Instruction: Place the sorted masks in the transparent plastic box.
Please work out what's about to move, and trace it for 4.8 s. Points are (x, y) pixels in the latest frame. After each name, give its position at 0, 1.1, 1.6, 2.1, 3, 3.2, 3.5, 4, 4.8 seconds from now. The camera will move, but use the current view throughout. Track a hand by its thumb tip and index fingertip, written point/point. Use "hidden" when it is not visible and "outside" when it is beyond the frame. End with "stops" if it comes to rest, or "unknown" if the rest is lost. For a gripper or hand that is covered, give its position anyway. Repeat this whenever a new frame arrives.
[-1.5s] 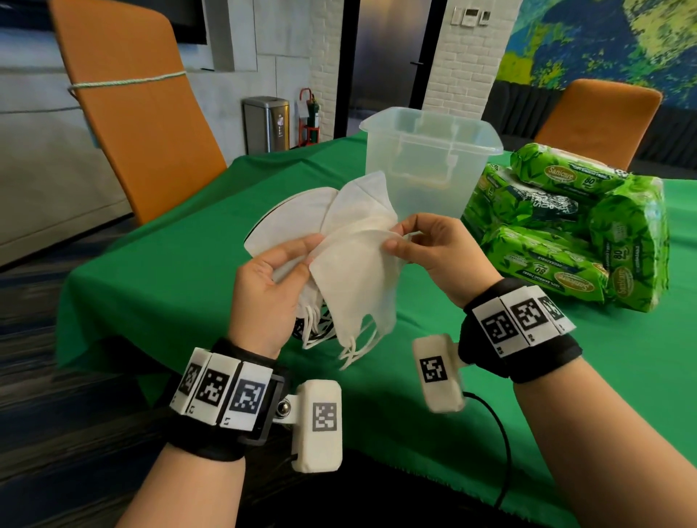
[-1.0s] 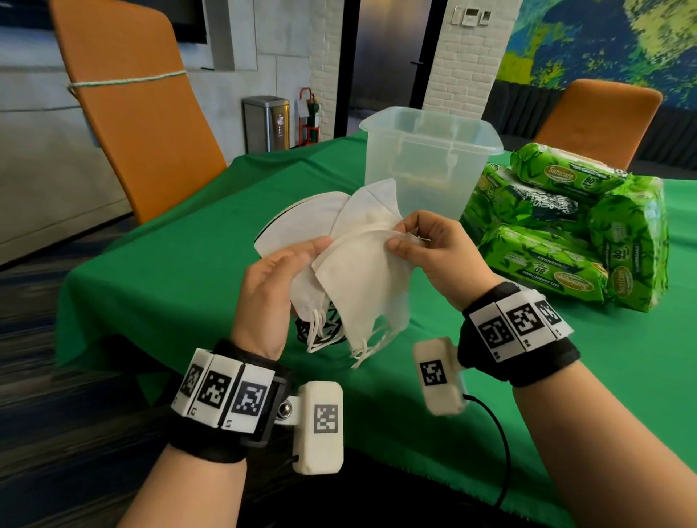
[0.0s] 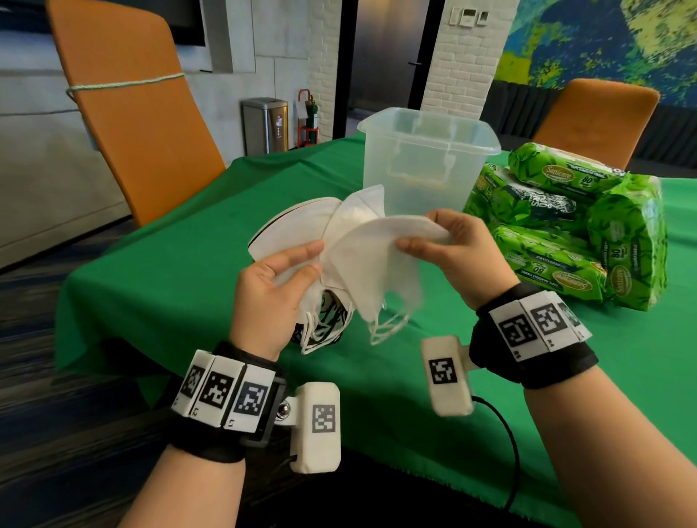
stack of face masks: (332, 248) (330, 249) (351, 232) (346, 259) (349, 270) (352, 281) (355, 286) (354, 287) (351, 275)
left hand: (317, 264)/(323, 244) (327, 279)/(325, 232) (310, 280)/(322, 234) (336, 256)/(348, 245) (338, 263)/(292, 194) (343, 264)/(303, 194) (341, 271)/(312, 204) (343, 270)/(340, 229) (333, 263)/(320, 223)
right hand: (394, 246)/(409, 242) (410, 229)/(426, 209) (404, 208)/(387, 187) (353, 230)/(375, 232) (358, 236)/(373, 195) (335, 243)/(324, 216) (334, 249)/(333, 224) (347, 249)/(347, 243) (346, 227)/(357, 212)

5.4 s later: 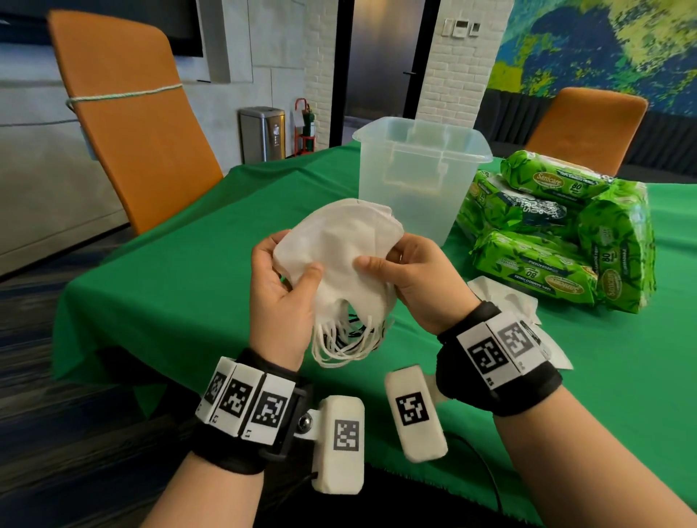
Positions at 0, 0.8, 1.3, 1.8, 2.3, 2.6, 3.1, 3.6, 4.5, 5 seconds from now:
stack of face masks: (342, 259) (358, 298) (356, 299) (351, 290) (361, 278) (363, 272) (377, 271) (384, 271) (395, 267) (400, 266)
left hand: (321, 262)/(297, 238) (353, 283)/(347, 226) (344, 284)/(342, 245) (352, 293)/(352, 272) (355, 278)/(359, 256) (352, 270)/(360, 248) (372, 277)/(375, 242) (380, 278)/(379, 248) (393, 285)/(391, 253) (388, 279)/(399, 249)
right hand: (355, 266)/(349, 247) (358, 255)/(369, 248) (348, 252)/(366, 227) (343, 281)/(359, 272) (388, 304)/(385, 288) (413, 298)/(418, 289) (425, 304)/(425, 297) (428, 307)/(426, 300) (403, 260)/(399, 251) (490, 288)/(472, 282)

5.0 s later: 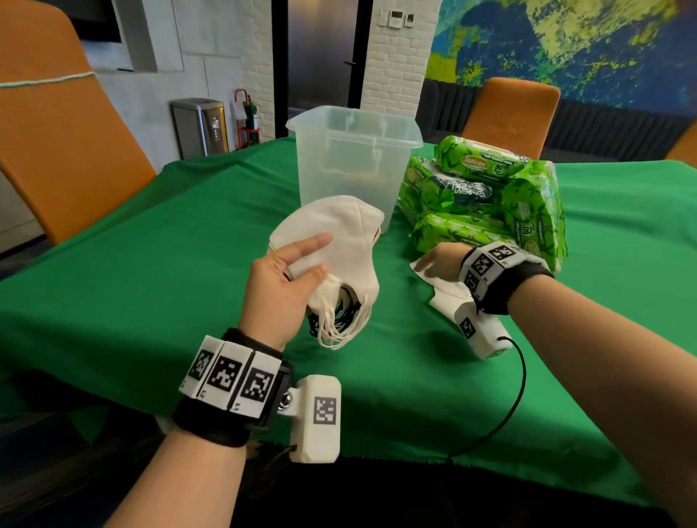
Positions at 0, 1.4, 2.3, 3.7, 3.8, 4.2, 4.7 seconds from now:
stack of face masks: (335, 253) (333, 273) (314, 279) (342, 272) (342, 272) (327, 268) (307, 281)
white folded face mask: (438, 279) (398, 258) (303, 253) hidden hidden hidden hidden
white folded face mask: (450, 307) (450, 307) hidden (461, 310) (461, 308) (404, 234) (346, 277)
left hand: (325, 266)/(332, 236) (325, 271)/(334, 250) (309, 253)/(304, 238) (330, 268)/(338, 248) (331, 270)/(341, 251) (313, 249)/(322, 241) (310, 255)/(313, 253)
right hand: (428, 267)/(413, 264) (397, 234)/(402, 233) (305, 246)/(304, 217) (443, 315)/(446, 291) (446, 312)/(448, 295) (387, 227)/(405, 218) (315, 278)/(332, 257)

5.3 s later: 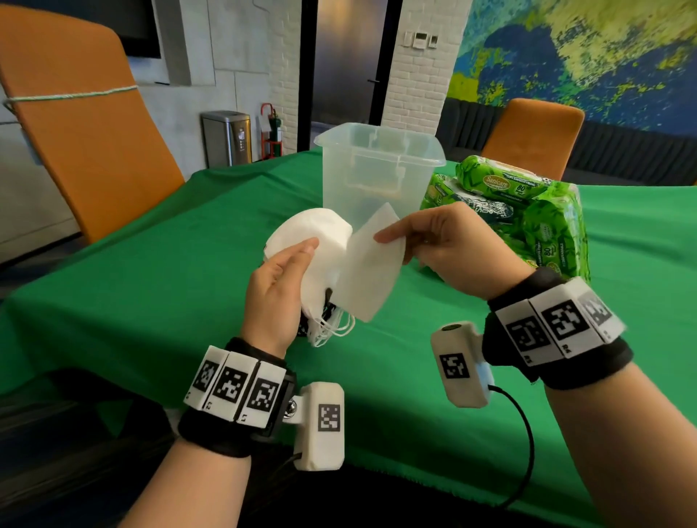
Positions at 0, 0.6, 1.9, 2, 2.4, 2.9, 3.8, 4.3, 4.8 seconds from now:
stack of face masks: (316, 261) (355, 287) (349, 274) (355, 267) (376, 208) (368, 175) (390, 81) (411, 167) hidden
white folded face mask: (370, 265) (348, 258) (338, 269) (345, 262) hidden hidden hidden hidden hidden
large transparent plastic box: (378, 177) (378, 177) (378, 177) (378, 177) (378, 177) (378, 177) (401, 138) (400, 160) (390, 177)
left hand: (309, 245)/(322, 234) (361, 269)/(359, 251) (344, 252)/(325, 208) (345, 246)/(345, 233) (366, 211)/(356, 187) (357, 184)/(362, 154) (378, 90)/(383, 52) (399, 164)/(404, 157) unknown
right hand: (421, 251)/(374, 241) (355, 244)/(360, 225) (345, 250)/(361, 192) (348, 245)/(367, 192) (373, 238)/(375, 215) (371, 233)/(368, 210) (431, 163)/(436, 167) (465, 205)/(471, 208) unknown

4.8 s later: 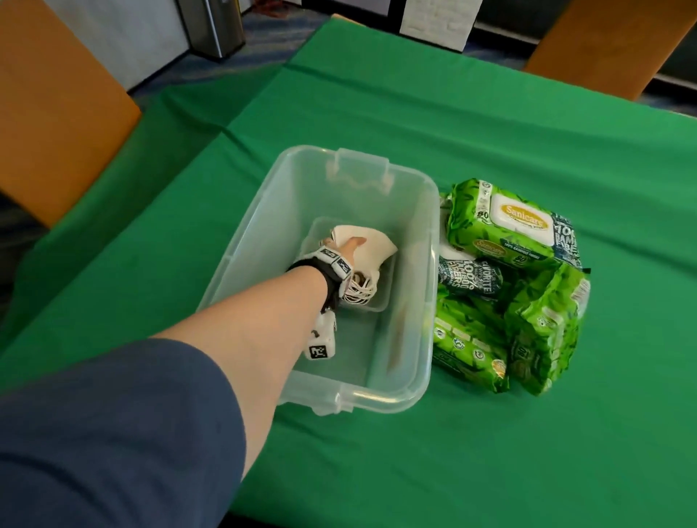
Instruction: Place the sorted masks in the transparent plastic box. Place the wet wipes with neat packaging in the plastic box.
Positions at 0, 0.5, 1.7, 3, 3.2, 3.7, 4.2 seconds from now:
green wet wipes pack: (514, 228) (514, 228) (514, 228) (526, 236) (532, 242) (576, 237) (337, 75)
green wet wipes pack: (547, 327) (547, 327) (547, 327) (581, 379) (580, 408) (540, 444) (565, 238)

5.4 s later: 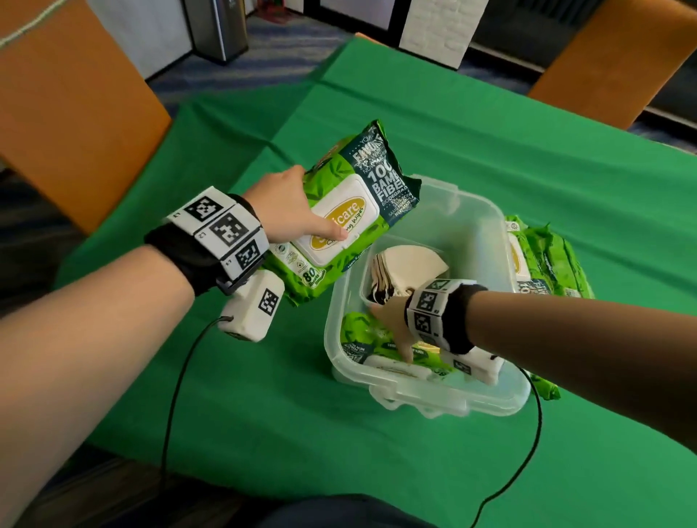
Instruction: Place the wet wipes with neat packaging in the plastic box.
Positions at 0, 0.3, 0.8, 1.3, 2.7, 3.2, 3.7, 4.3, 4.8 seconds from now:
stack of face masks: (405, 270) (405, 270) (405, 270) (405, 270) (405, 270) (404, 278) (427, 246) (593, 266) (588, 282)
green wet wipes pack: (338, 214) (339, 214) (338, 214) (340, 214) (345, 215) (348, 217) (342, 216) (435, 220) (407, 256)
green wet wipes pack: (394, 348) (394, 352) (386, 325) (388, 350) (400, 346) stops
small clear plastic tray: (401, 279) (401, 279) (401, 279) (401, 279) (403, 288) (403, 287) (424, 258) (573, 273) (571, 291)
left hand: (346, 236)/(307, 192) (348, 235)/(306, 188) (346, 236)/(307, 188) (347, 238)/(307, 189) (350, 240)/(311, 191) (350, 241)/(312, 194) (352, 241)/(317, 190) (436, 240)/(438, 187) (408, 256)/(415, 236)
right hand: (403, 364)/(373, 308) (354, 361)/(352, 325) (418, 339)/(395, 275) (370, 366)/(353, 311) (408, 321)/(402, 307) (432, 293)/(439, 284) (473, 258)/(470, 255) (645, 314)/(641, 319) (638, 326)/(628, 327)

